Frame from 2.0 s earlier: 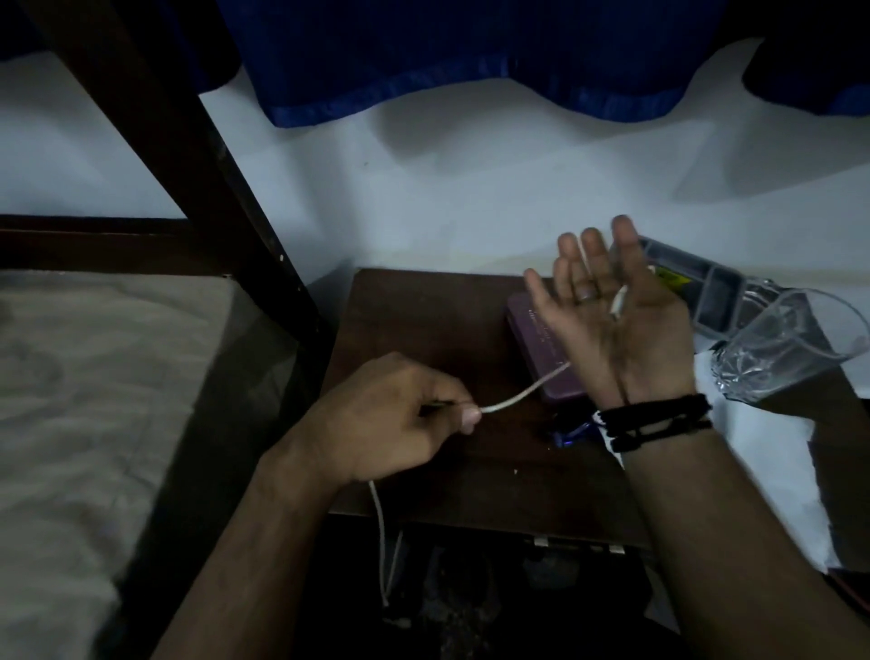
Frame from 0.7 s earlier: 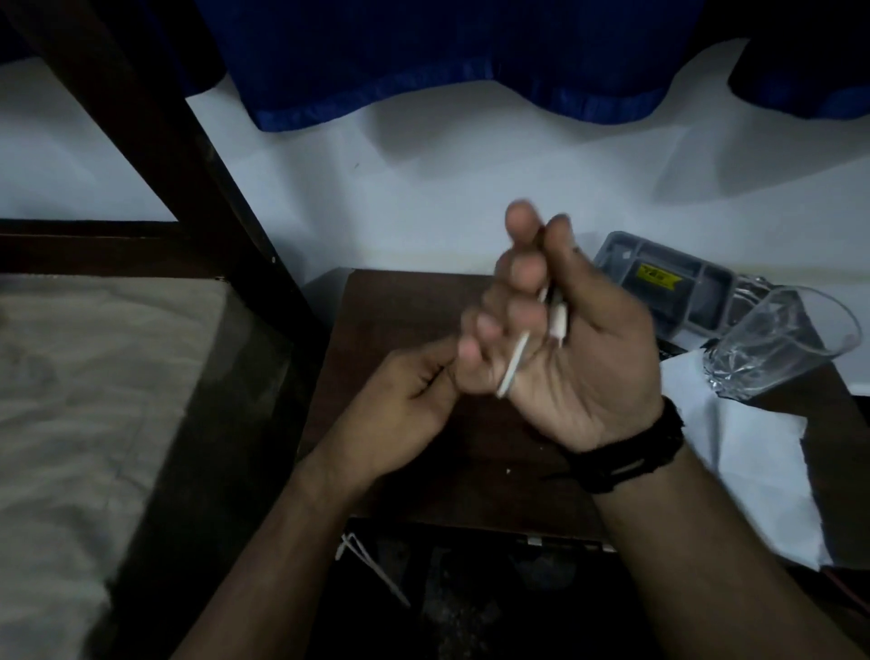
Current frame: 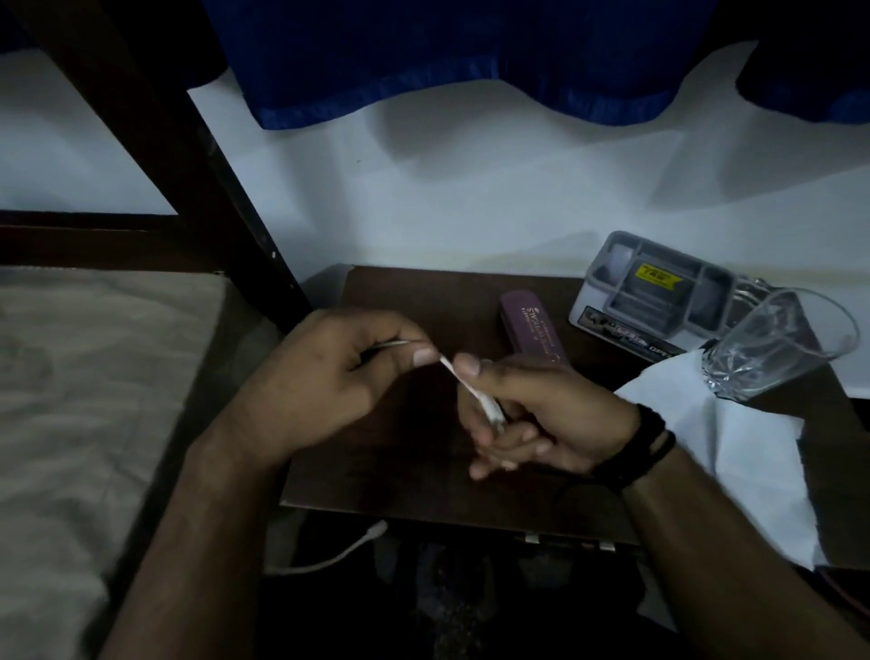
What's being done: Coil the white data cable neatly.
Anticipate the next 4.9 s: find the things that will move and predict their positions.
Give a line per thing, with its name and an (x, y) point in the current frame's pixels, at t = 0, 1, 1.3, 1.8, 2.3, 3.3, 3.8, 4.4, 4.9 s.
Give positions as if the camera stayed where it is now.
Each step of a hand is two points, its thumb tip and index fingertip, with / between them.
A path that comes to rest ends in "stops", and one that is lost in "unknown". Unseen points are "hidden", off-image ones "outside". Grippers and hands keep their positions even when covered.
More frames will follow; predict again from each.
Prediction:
white data cable: (478, 397) (465, 374) (527, 381) (484, 364) (530, 379) (481, 377) (471, 368) (489, 349) (488, 361)
left hand: (435, 350)/(437, 359) (437, 327)/(449, 329) (481, 366)/(520, 377) (450, 382)/(455, 393) (483, 361)/(509, 376) (459, 360)/(458, 341) (467, 339)/(440, 336) (497, 366)/(502, 348) (506, 371)/(517, 363)
right hand: (452, 358)/(474, 437) (440, 392)/(472, 434) (519, 282)/(477, 314) (451, 351)/(464, 403) (506, 354)/(468, 399) (458, 335)/(431, 342) (467, 310)/(428, 304) (485, 306)/(449, 302) (470, 323)/(440, 320)

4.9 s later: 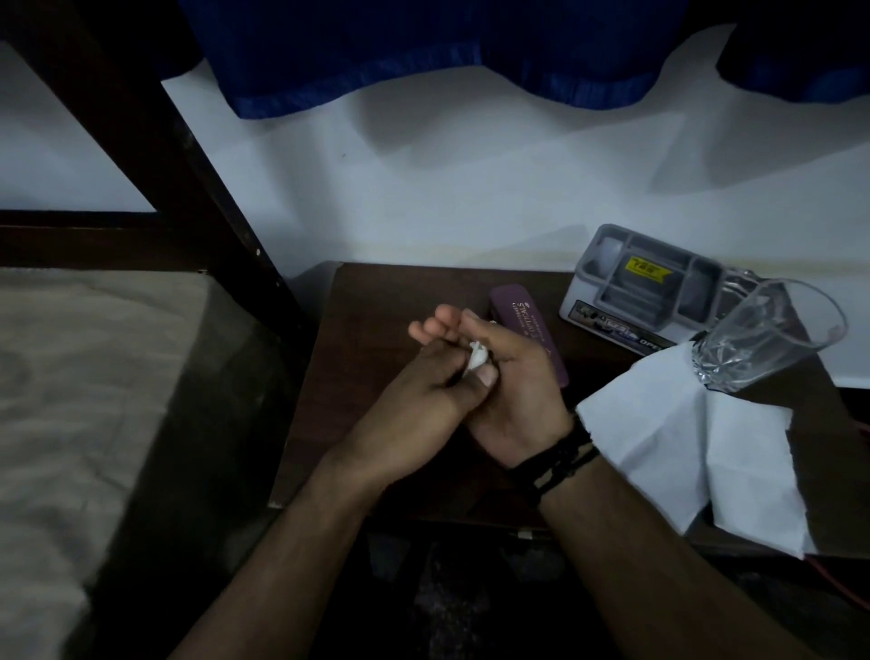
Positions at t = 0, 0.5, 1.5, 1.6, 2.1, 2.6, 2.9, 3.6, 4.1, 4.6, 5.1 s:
white data cable: (477, 357) (500, 352) (499, 365) (502, 361) (487, 358) (480, 364) (479, 356) (483, 369) (489, 365) (481, 357) (485, 366)
left hand: (495, 367)/(506, 358) (497, 377)/(493, 367) (498, 406)/(485, 401) (512, 395)/(494, 394) (477, 356)/(472, 378) (487, 371)/(474, 358) (471, 352)/(467, 347) (455, 350)/(457, 344) (470, 373)/(477, 359) (490, 375)/(481, 362) (481, 380)/(496, 385)
right hand: (459, 318)/(428, 316) (486, 307)/(470, 309) (491, 315)/(461, 316) (492, 315)/(465, 316) (492, 315)/(469, 315) (477, 321)/(438, 324) (492, 311)/(447, 322) (494, 313)/(451, 323) (504, 318)/(456, 318) (488, 313)/(445, 316) (474, 318)/(425, 329)

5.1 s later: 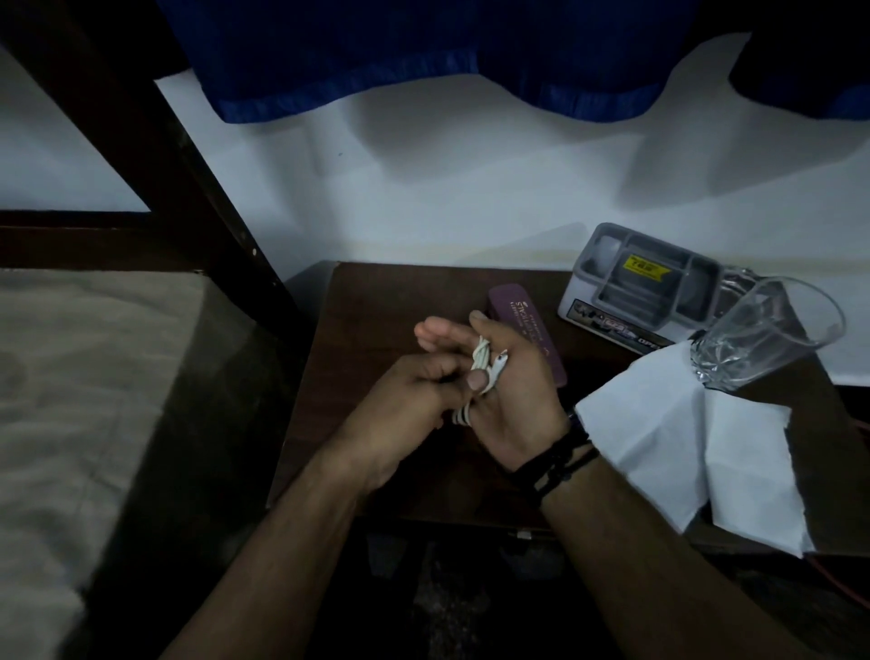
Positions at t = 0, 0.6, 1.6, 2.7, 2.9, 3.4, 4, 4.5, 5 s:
white data cable: (483, 366) (518, 358) (520, 358) (501, 342) (502, 354) (474, 369) (459, 361) (471, 354) (473, 356)
left hand: (479, 379)/(494, 385) (497, 392)/(474, 379) (496, 395)/(481, 365) (472, 382)/(465, 352) (471, 386)/(469, 361) (480, 372)/(477, 347) (448, 342)/(430, 327) (472, 369)/(468, 341) (481, 374)/(475, 355)
right hand: (472, 317)/(422, 329) (540, 289)/(535, 319) (545, 286)/(552, 327) (515, 268)/(512, 308) (517, 277)/(515, 321) (480, 313)/(451, 341) (467, 312)/(430, 317) (483, 300)/(454, 297) (484, 296)/(439, 314)

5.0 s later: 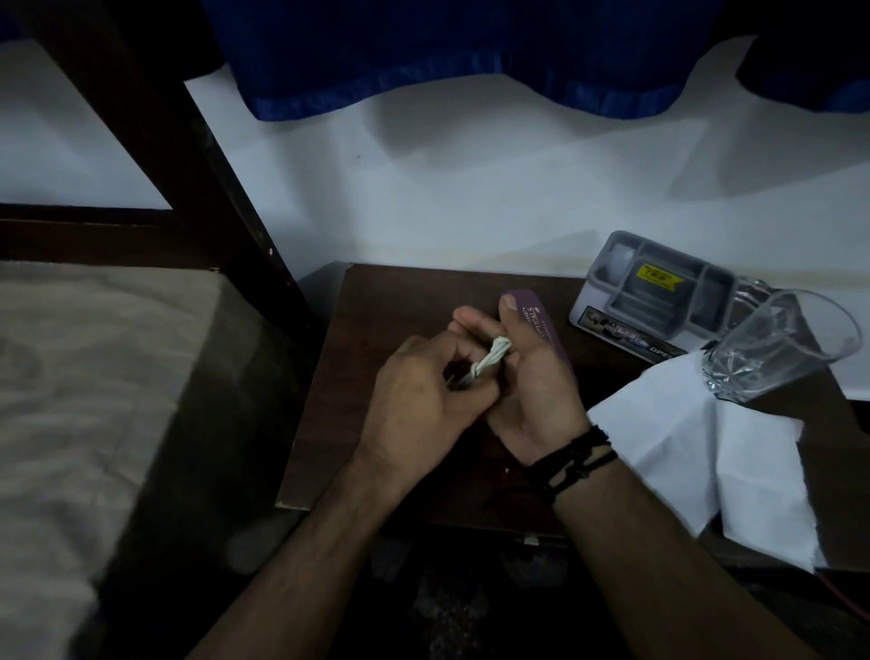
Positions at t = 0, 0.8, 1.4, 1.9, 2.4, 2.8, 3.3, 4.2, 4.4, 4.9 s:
white data cable: (487, 361) (492, 357) (477, 368) (468, 376) (481, 363) (470, 350) (478, 352) (434, 360) (427, 353) (427, 353)
left hand: (495, 378)/(488, 359) (491, 373)/(482, 355) (488, 374)/(485, 350) (473, 365)/(484, 357) (478, 363)/(457, 350) (460, 374)/(460, 362) (466, 377)/(461, 365) (421, 346)/(425, 345) (408, 337)/(419, 342) (406, 335)/(419, 337)
right hand: (499, 301)/(453, 318) (487, 328)/(449, 327) (481, 318)/(438, 337) (482, 314)/(430, 342) (487, 324)/(449, 333) (495, 309)/(452, 327) (494, 311)/(457, 339) (434, 337)/(420, 343) (439, 342)/(441, 338) (441, 348)/(430, 321)

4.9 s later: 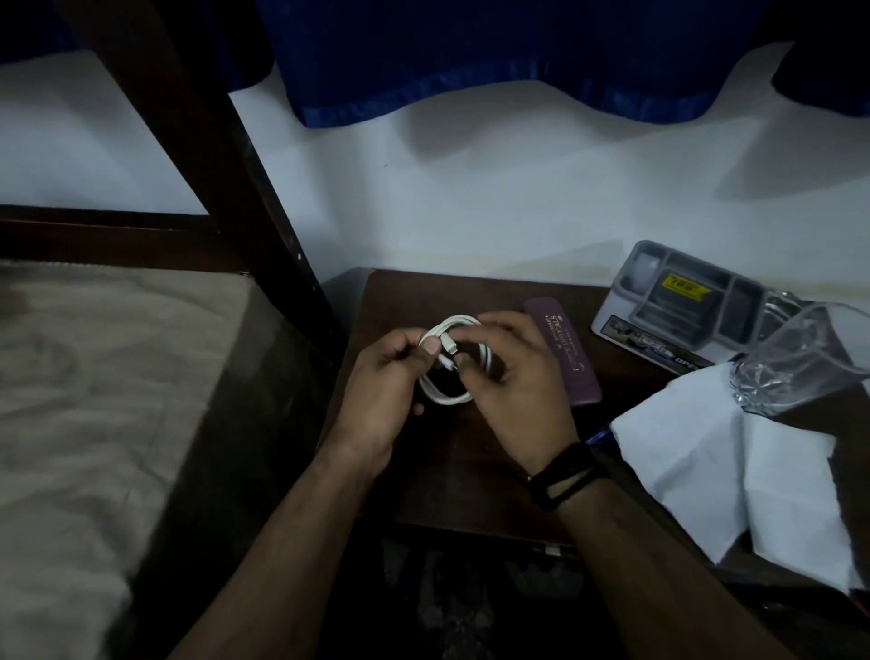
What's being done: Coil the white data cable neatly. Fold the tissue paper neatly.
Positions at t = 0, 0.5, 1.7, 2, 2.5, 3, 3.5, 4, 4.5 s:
white data cable: (453, 359) (460, 383) (465, 377) (462, 379) (459, 357) (422, 312) stops
left hand: (431, 341)/(444, 343) (440, 353)/(450, 364) (449, 353)/(455, 356) (440, 361)/(450, 360) (435, 346)/(433, 347) (402, 320)/(398, 309) (398, 321)/(384, 307) (453, 372)/(446, 347) (670, 536)/(668, 509)
right hand: (466, 355)/(456, 327) (482, 332)/(483, 327) (458, 370)/(459, 364) (453, 375)/(460, 379) (448, 361)/(463, 332) (430, 324)/(431, 309) (438, 321)/(446, 300) (474, 363)/(472, 333) (708, 508)/(702, 472)

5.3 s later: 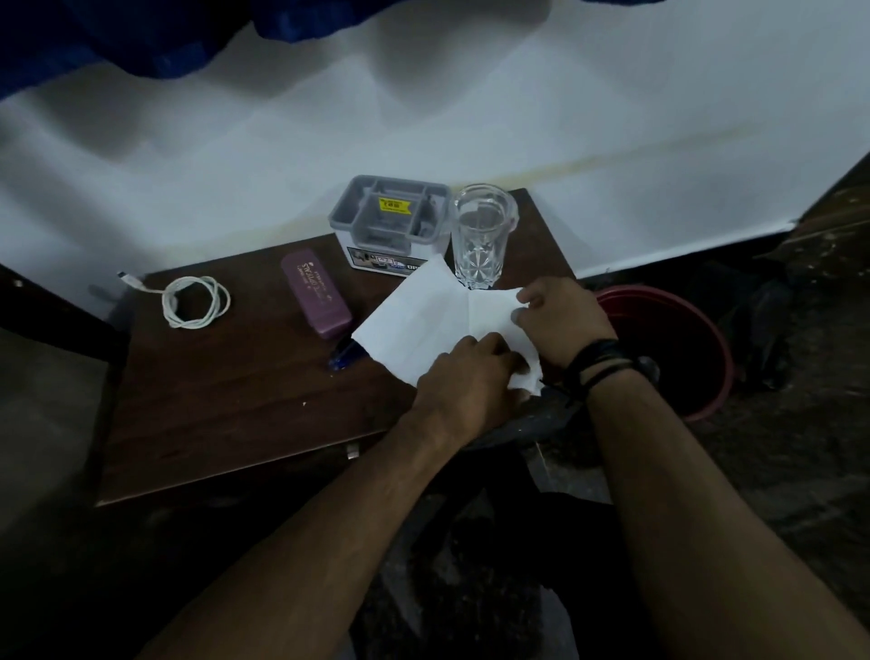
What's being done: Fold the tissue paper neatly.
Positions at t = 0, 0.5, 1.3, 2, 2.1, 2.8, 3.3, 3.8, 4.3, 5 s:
white tissue paper: (449, 324) (454, 329) (431, 330) (431, 325) (431, 305) (320, 332) (318, 335) (327, 333) (326, 346) (349, 346)
left hand: (533, 390)/(526, 363) (463, 321)/(458, 326) (383, 328)/(361, 312) (405, 299)/(407, 291) (399, 290)/(401, 292) (263, 330)/(300, 345) (255, 330)/(289, 334) (259, 326)/(295, 327) (276, 323)/(295, 321) (295, 341)/(276, 327)
right hand: (519, 311)/(518, 298) (516, 285)/(515, 280) (445, 365)/(441, 339) (454, 336)/(450, 320) (456, 309)/(450, 298) (292, 359)/(292, 350) (242, 390)/(282, 366) (276, 384)/(293, 387) (316, 339)/(314, 336) (405, 345)/(407, 340)

